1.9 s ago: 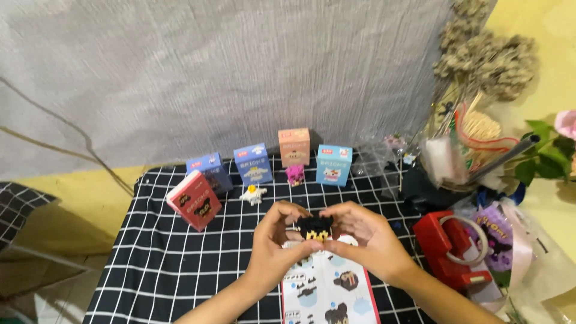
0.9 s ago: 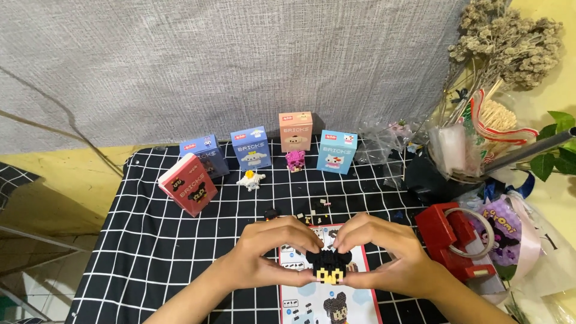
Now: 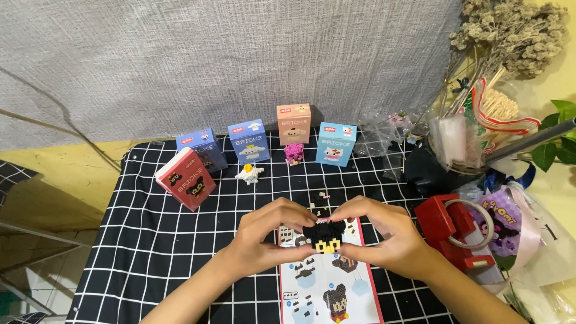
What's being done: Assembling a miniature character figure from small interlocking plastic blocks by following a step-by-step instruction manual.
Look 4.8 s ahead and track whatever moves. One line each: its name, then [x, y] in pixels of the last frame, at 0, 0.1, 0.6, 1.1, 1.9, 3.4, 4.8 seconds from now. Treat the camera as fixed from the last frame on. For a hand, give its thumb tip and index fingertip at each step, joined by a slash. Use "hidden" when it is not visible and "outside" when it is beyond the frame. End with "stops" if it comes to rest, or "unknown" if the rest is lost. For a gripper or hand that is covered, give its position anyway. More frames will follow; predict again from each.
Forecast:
black and yellow block figure head: [325, 237] [325, 237] [323, 230] [327, 224] [353, 202] [348, 211] [345, 204]
pink-red Bricks box with Mickey picture: [185, 179] [185, 179] [185, 179] [185, 179] [185, 179] [275, 188] [276, 192]
left hand: [315, 253]/[312, 224] [316, 253]/[312, 224] [315, 246]/[317, 215] [317, 243]/[317, 208] [192, 174]/[143, 121] [259, 188]/[241, 87] [259, 189]/[246, 96]
right hand: [337, 251]/[334, 218] [337, 249]/[334, 218] [335, 242]/[332, 213] [338, 239]/[333, 208] [359, 219]/[361, 185] [360, 222]/[356, 193] [355, 214]/[352, 185]

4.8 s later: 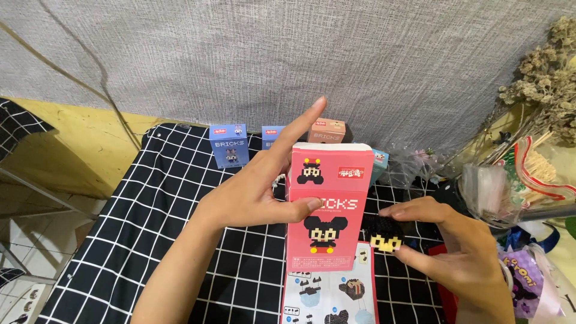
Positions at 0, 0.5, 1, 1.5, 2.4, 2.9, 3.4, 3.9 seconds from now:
black and yellow block figure head: [385, 234] [384, 234] [385, 236] [386, 236] [385, 237] [395, 238] stops
pink-red Bricks box with Mickey picture: [328, 208] [328, 209] [327, 208] [328, 209] [330, 208] [278, 190] [230, 201] [236, 202]
left hand: [313, 202]/[322, 106] [317, 203]/[322, 103] [316, 203]/[322, 107] [321, 201]/[325, 108] [319, 204]/[323, 112] [271, 210]/[274, 127] [219, 215]/[234, 183] [232, 218]/[238, 182]
right hand: [394, 246]/[397, 216] [393, 246]/[397, 219] [392, 249]/[397, 222] [392, 248]/[399, 222] [391, 250]/[399, 224] [401, 248]/[417, 227] [404, 253]/[418, 225] [406, 255]/[413, 224]

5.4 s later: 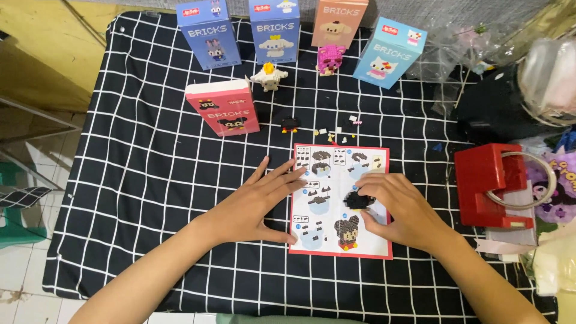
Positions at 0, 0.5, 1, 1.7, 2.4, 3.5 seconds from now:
right hand: [363, 212]/[358, 196] [356, 211]/[351, 192] [353, 210]/[349, 191] [341, 129]/[334, 127] [332, 130]/[323, 124] [345, 135]/[341, 136]

